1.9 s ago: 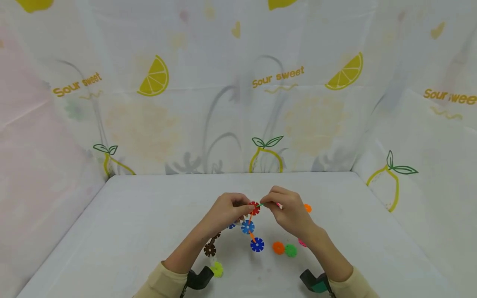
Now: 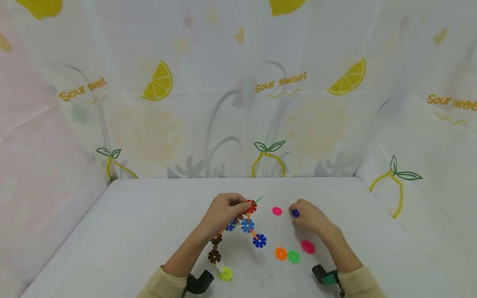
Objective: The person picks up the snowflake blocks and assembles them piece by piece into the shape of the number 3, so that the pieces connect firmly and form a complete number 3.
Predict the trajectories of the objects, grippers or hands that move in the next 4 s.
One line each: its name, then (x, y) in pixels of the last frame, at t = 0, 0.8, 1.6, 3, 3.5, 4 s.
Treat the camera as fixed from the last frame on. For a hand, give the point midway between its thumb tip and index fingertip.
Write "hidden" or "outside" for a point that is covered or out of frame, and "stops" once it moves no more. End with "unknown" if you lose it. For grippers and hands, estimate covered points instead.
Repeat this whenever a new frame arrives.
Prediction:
multicolored snowflake block assembly: (247, 226) (247, 228) (249, 227) (250, 229) (251, 226) (258, 229)
dark blue snowflake block: (295, 213) (294, 225) (278, 207) (270, 200) (269, 197) (271, 196)
right hand: (289, 219) (290, 225) (277, 205) (267, 198) (267, 196) (269, 193)

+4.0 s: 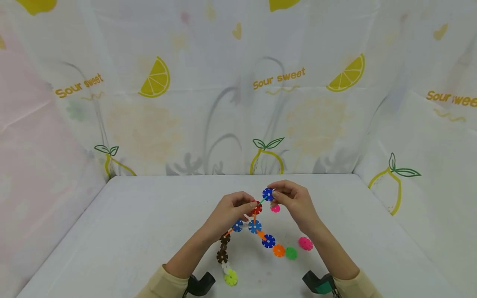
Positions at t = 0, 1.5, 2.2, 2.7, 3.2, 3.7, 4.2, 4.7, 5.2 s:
multicolored snowflake block assembly: (255, 226) (239, 232) (239, 233) (239, 234) (239, 235) (240, 235) (241, 237) stops
dark green snowflake block: (262, 201) (245, 207) (245, 209) (246, 210) (246, 210) (246, 209) (249, 212) stops
dark blue snowflake block: (268, 194) (252, 199) (252, 200) (253, 202) (252, 202) (252, 202) (255, 204) stops
pink snowflake block: (305, 243) (305, 243) (305, 243) (303, 241) (288, 223) (272, 206) (266, 205) stops
left hand: (253, 205) (243, 202) (244, 204) (245, 205) (245, 205) (244, 204) (247, 207) stops
right hand: (267, 191) (268, 209) (296, 234) (297, 239) (284, 224) (267, 206) (263, 207) stops

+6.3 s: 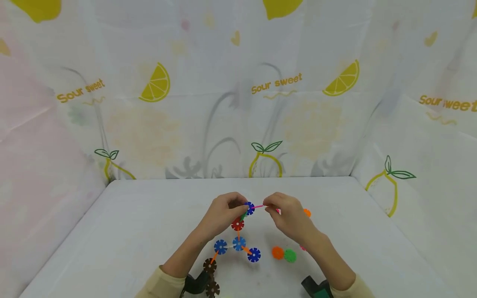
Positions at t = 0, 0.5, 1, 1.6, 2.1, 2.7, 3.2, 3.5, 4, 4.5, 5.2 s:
pink snowflake block: (303, 248) (303, 248) hidden hidden (300, 237) (289, 228) (282, 221) (277, 215) (274, 211) stops
right hand: (260, 210) (285, 232) (298, 243) (296, 240) (297, 232) (284, 229) (276, 219) (272, 214) (269, 208) (267, 206) (264, 208)

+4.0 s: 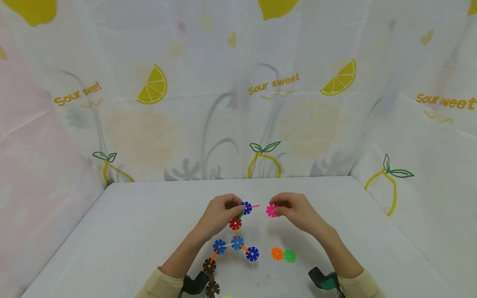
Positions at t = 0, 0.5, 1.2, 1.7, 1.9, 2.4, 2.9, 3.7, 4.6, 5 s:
dark blue snowflake block: (247, 208) (248, 209) (250, 211) (250, 213) (250, 213) (248, 213) (247, 213) (248, 211) (240, 210) (237, 213)
pink snowflake block: (256, 206) (258, 208) (259, 211) (259, 213) (259, 213) (257, 213) (256, 213) (255, 210) (246, 204) (243, 206)
pink snowflake block: (272, 211) (270, 208) (268, 210) (268, 212) (268, 212) (266, 212) (264, 213) (264, 208) (252, 199) (249, 201)
right hand: (267, 209) (266, 206) (262, 209) (262, 209) (263, 210) (262, 210) (259, 209) (260, 204) (268, 243) (271, 257)

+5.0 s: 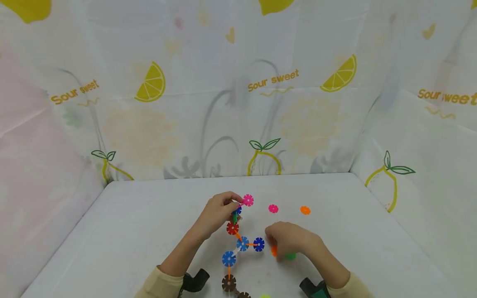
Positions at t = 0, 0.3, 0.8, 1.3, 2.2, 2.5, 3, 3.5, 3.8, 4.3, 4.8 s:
multicolored snowflake block assembly: (243, 243) (240, 244) (239, 246) (241, 250) (243, 254) (244, 256) stops
dark green snowflake block: (235, 219) (231, 220) (229, 222) (231, 226) (233, 229) stops
dark blue snowflake block: (237, 211) (234, 212) (232, 215) (232, 216) (235, 219) stops
orange snowflake block: (275, 251) (275, 251) (274, 244) (266, 227) (263, 210) (262, 208) (260, 210) stops
right hand: (271, 255) (271, 254) (269, 245) (265, 227) (258, 212) (258, 210) (256, 214) (257, 213) (255, 213) (256, 211) (272, 206)

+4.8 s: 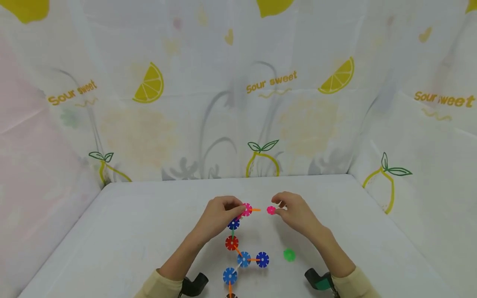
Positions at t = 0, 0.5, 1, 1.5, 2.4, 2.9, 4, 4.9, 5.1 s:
orange snowflake block: (301, 214) (299, 216) (298, 218) (299, 217) (292, 219) (286, 215) (269, 208) (264, 208) (264, 209)
right hand: (271, 207) (292, 212) (293, 218) (297, 221) (289, 219) (282, 214) (264, 208) stops

